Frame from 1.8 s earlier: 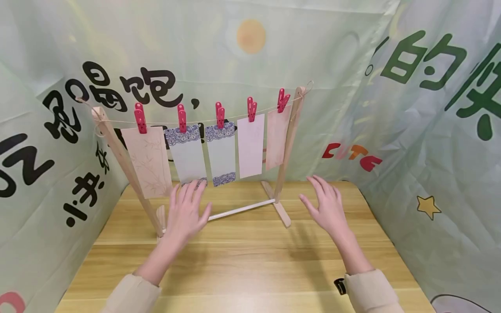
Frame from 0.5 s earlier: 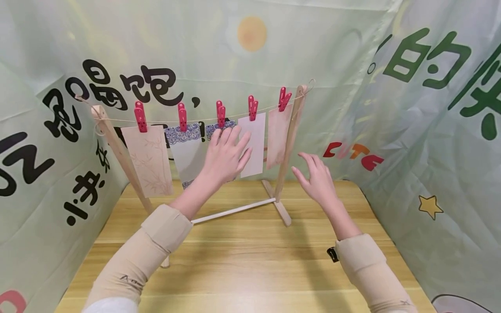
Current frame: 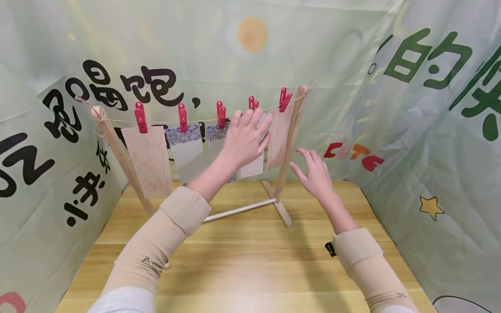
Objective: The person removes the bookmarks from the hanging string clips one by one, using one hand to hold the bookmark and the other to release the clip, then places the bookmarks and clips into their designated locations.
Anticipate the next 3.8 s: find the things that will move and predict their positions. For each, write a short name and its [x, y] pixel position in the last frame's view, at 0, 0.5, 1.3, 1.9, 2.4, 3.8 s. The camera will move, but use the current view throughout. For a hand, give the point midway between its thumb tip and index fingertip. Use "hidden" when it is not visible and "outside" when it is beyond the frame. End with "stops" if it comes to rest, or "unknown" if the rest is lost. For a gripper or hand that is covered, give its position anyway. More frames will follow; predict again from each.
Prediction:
left hand: [274, 123] [291, 104] [296, 87] stops
right hand: [298, 157] [296, 154] [293, 149] [291, 142] [292, 140] [294, 143]

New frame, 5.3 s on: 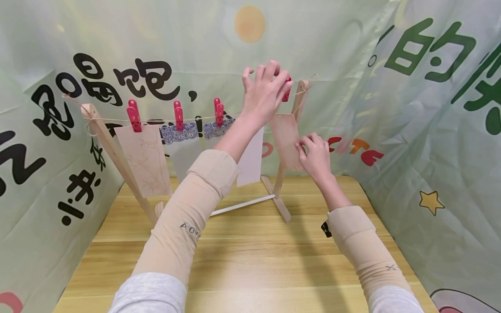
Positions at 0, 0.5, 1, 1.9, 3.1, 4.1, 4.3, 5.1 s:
peach patterned bookmark: [287, 141] [290, 140] [294, 148] [300, 170] [299, 210] [307, 232] [307, 234] [309, 238]
red plastic clothespin: [287, 91] [290, 84] [287, 110] [270, 167] [259, 208] [257, 225] [256, 227] [259, 238]
left hand: [294, 79] [297, 81] [297, 107] [279, 165] [267, 207] [264, 222] [264, 224] [264, 232]
right hand: [301, 144] [304, 143] [308, 151] [314, 172] [312, 210] [318, 227] [318, 229] [321, 232]

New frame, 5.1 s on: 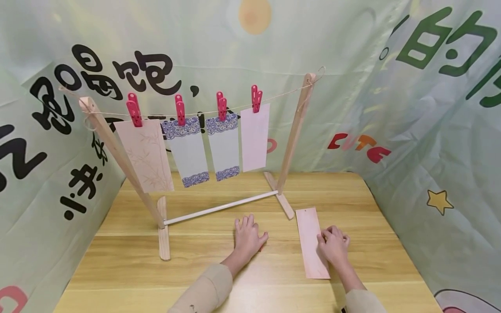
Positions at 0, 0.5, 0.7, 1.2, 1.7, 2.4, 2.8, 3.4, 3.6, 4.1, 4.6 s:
left hand: [265, 233] [265, 234] [265, 235] [266, 236] [265, 237] [266, 235] [265, 222] [265, 200] [264, 193] [260, 175] [259, 150]
right hand: [325, 236] [325, 237] [324, 236] [324, 236] [324, 236] [325, 236] [324, 230] [317, 212] [313, 206] [304, 194] [296, 181]

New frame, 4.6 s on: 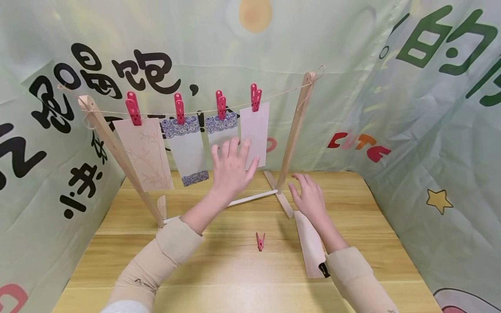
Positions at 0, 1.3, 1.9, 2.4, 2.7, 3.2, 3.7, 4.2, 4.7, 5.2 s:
left hand: [258, 149] [262, 98] [263, 85] [264, 85] [265, 85] [263, 86] [263, 88] [263, 89] [261, 87] [261, 84]
right hand: [295, 180] [278, 156] [273, 147] [270, 142] [267, 141] [269, 142] [274, 143] [275, 141] stops

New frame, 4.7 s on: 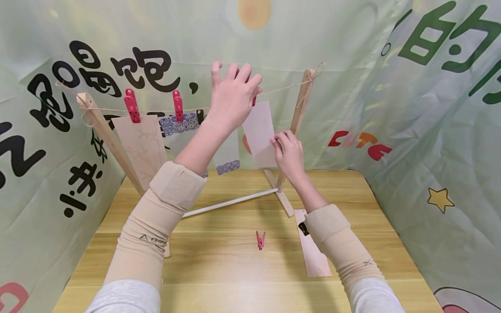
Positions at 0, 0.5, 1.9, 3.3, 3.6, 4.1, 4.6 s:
pale lilac bookmark: [261, 136] [263, 136] [281, 150] [296, 174] [299, 180] [304, 190] [309, 199]
red plastic clothespin: [254, 98] [254, 95] hidden [253, 177] [250, 185] [247, 201] [245, 210]
left hand: [261, 85] [260, 82] [268, 128] [259, 174] [257, 182] [256, 196] [254, 204]
right hand: [276, 139] [279, 140] [298, 155] [311, 179] [315, 185] [320, 195] [324, 202]

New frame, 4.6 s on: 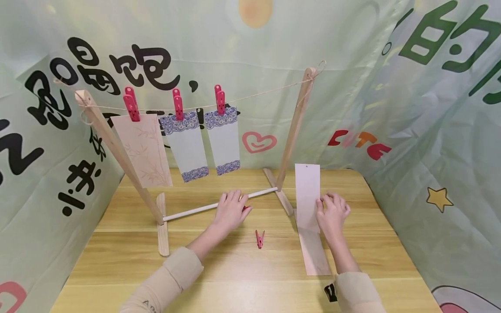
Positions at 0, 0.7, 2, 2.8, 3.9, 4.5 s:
pale lilac bookmark: [308, 198] [316, 210] [318, 236] [316, 239] stops
red plastic clothespin: [244, 209] hidden [250, 243] stops
left hand: [253, 203] [253, 215] [255, 235] [255, 235] [254, 232] [254, 230]
right hand: [323, 202] [333, 212] [333, 232] [329, 237] stops

